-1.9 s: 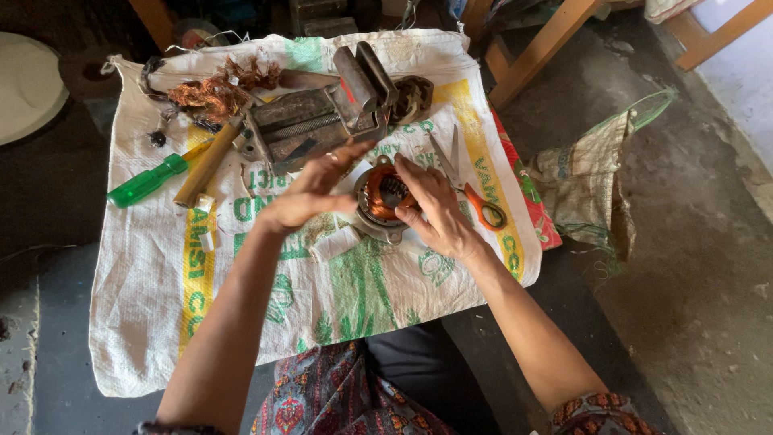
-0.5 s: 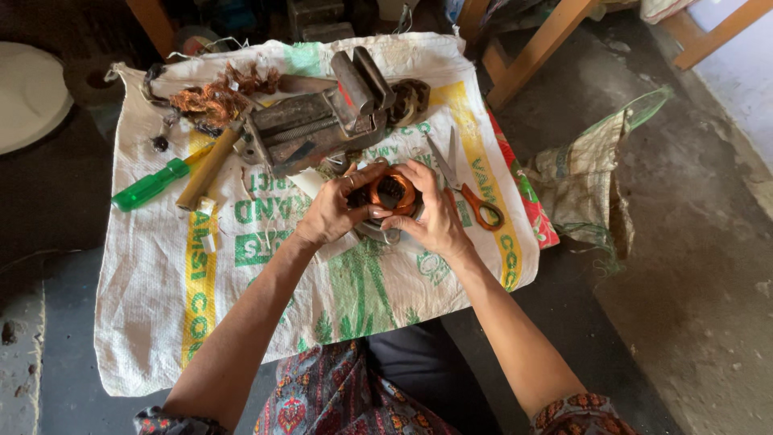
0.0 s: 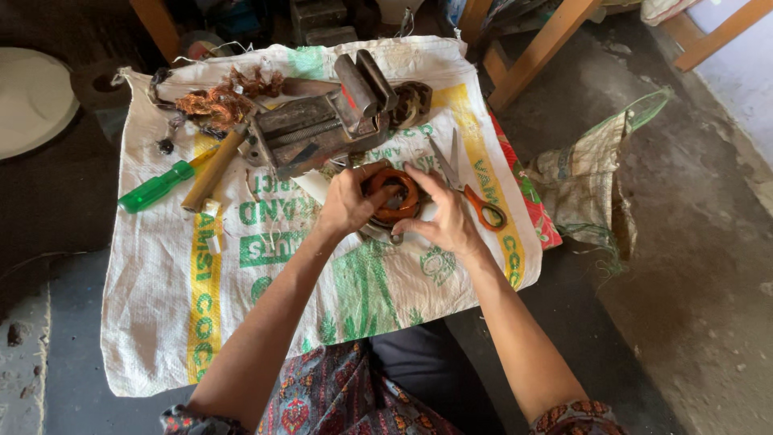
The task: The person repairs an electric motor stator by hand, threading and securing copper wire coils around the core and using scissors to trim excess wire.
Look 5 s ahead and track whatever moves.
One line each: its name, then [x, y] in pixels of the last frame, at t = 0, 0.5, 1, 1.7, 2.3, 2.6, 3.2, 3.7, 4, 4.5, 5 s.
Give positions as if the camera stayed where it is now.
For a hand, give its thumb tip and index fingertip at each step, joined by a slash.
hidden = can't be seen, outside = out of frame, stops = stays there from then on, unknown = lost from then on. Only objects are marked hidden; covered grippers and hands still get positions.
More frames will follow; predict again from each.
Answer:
motor stator with copper coils: [391, 197] [393, 199] [391, 198] [391, 197] [390, 212] [409, 202] stops
left hand: [392, 191]/[386, 166] [384, 191]/[385, 162] [389, 190]/[378, 162] [381, 193]/[379, 166] [386, 191]/[373, 165] [298, 174]/[296, 164] [392, 269]/[387, 256] [394, 253]/[392, 244] [395, 264]/[396, 257] [424, 303]/[407, 291] [397, 240]/[396, 233]
right hand: [395, 229]/[411, 163] [395, 223]/[407, 169] [408, 204]/[407, 165] [407, 203]/[402, 170] [428, 188]/[430, 152] [450, 207]/[460, 181] [439, 215]/[449, 192] [425, 220]/[437, 197] [405, 248]/[409, 219] [396, 246]/[406, 220] [398, 249]/[403, 237]

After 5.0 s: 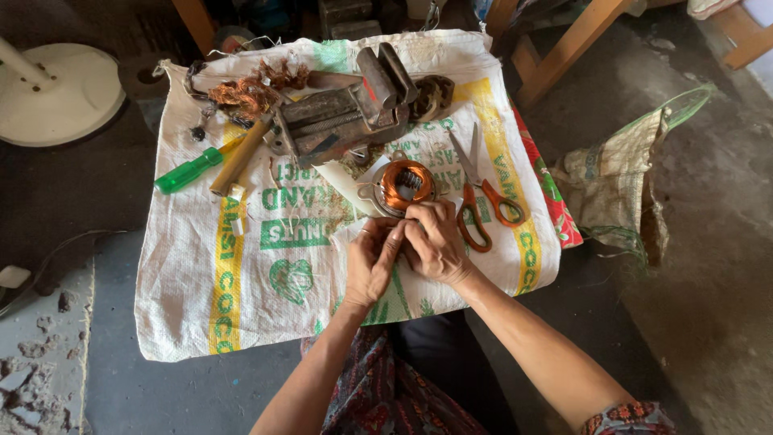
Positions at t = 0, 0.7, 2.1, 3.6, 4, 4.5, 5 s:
white thread spool: [348, 233] [348, 233] [371, 225] [349, 213] [376, 223] [366, 217] [366, 217]
left hand: [401, 229]/[401, 223] [395, 235]/[396, 231] [380, 229]/[377, 218] [335, 195]/[320, 189] [364, 211]/[349, 203] [392, 221]/[394, 211] [394, 225]/[394, 220]
right hand: [403, 239]/[409, 226] [407, 246]/[397, 221] [408, 266]/[412, 259] [452, 170]/[453, 160] [452, 191]/[452, 186] [430, 209]/[418, 190] [420, 216]/[403, 191]

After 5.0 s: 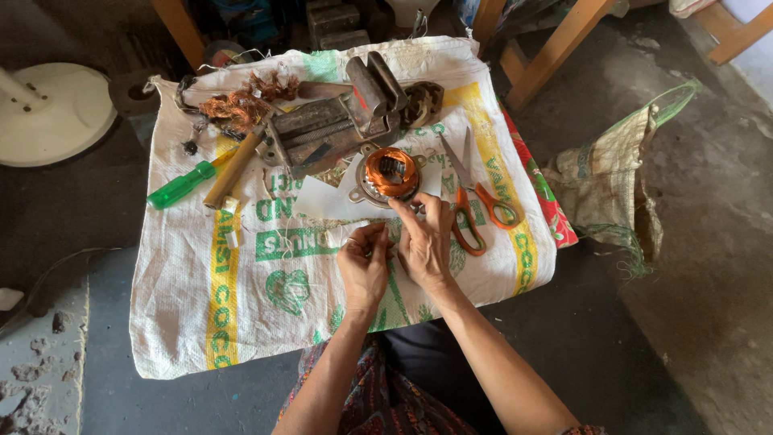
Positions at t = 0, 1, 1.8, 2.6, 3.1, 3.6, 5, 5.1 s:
motor stator with copper coils: [390, 175] [390, 175] [390, 175] [390, 175] [390, 175] [366, 180] stops
right hand: [411, 223]/[393, 199] [407, 223]/[393, 199] [406, 221]/[394, 202] [410, 220]/[400, 199] [395, 198]/[400, 180] [389, 198]/[388, 179] stops

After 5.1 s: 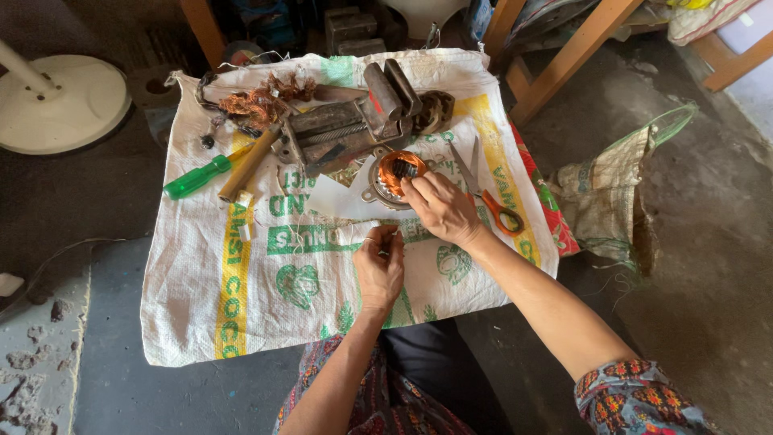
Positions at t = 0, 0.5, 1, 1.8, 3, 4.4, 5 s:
white insulation paper sheet: [344, 198] [344, 198] [344, 198] [344, 198] [344, 198] [338, 187] [335, 185]
left hand: [398, 233]/[396, 229] [398, 234]/[395, 228] [398, 235]/[396, 230] [398, 234]/[396, 231] [375, 196]/[369, 186] [368, 205]/[364, 200] [367, 204]/[363, 202]
right hand: [410, 196]/[407, 178] [400, 186]/[408, 164] [375, 171]/[397, 179] [382, 173]/[394, 172] [385, 183]/[395, 176] [379, 168]/[393, 175] [375, 174]/[396, 162]

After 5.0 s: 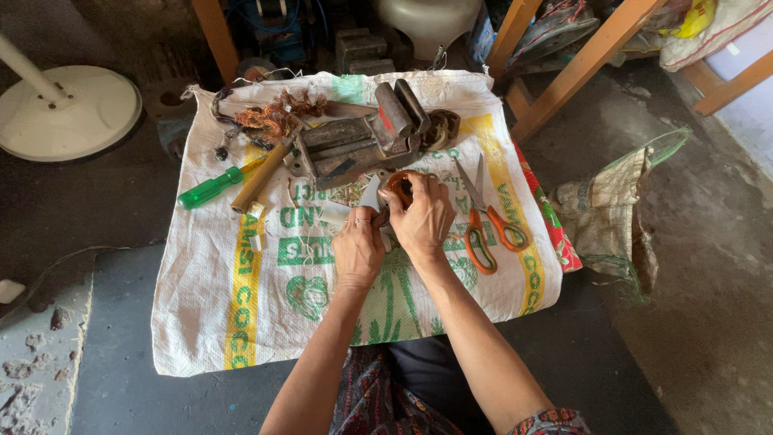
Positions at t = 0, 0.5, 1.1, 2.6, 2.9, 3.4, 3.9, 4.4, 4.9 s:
right hand: [385, 190]/[406, 180] [385, 190]/[391, 183] [430, 169]/[433, 153] [410, 180]/[404, 177] [407, 182]/[409, 178] [434, 174]/[439, 165] [422, 185]/[430, 186] [412, 188]/[418, 160] [412, 184]/[382, 183]

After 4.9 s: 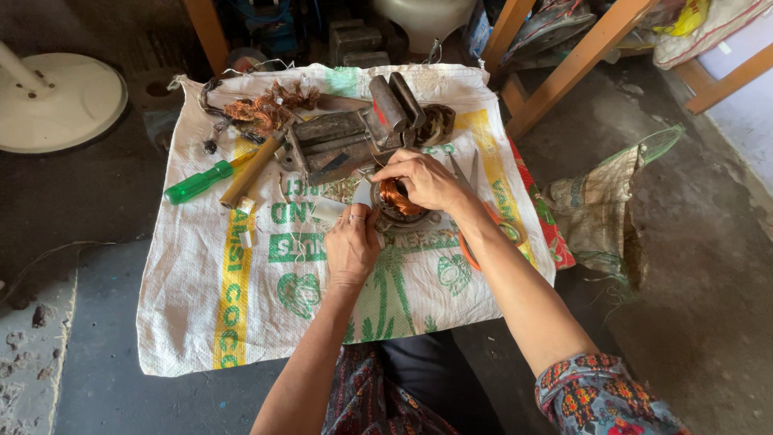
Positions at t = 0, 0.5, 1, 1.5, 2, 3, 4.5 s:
left hand: [371, 216]/[366, 215] [371, 216]/[365, 218] [370, 217]/[366, 218] [369, 219]/[364, 216] [371, 215]/[366, 217] [410, 213]/[418, 191] [375, 181]/[407, 178]
right hand: [407, 179]/[376, 177] [409, 179]/[389, 177] [406, 178]/[385, 174] [401, 180]/[375, 187] [401, 182]/[376, 174] [433, 211]/[426, 199] [460, 217]/[463, 186]

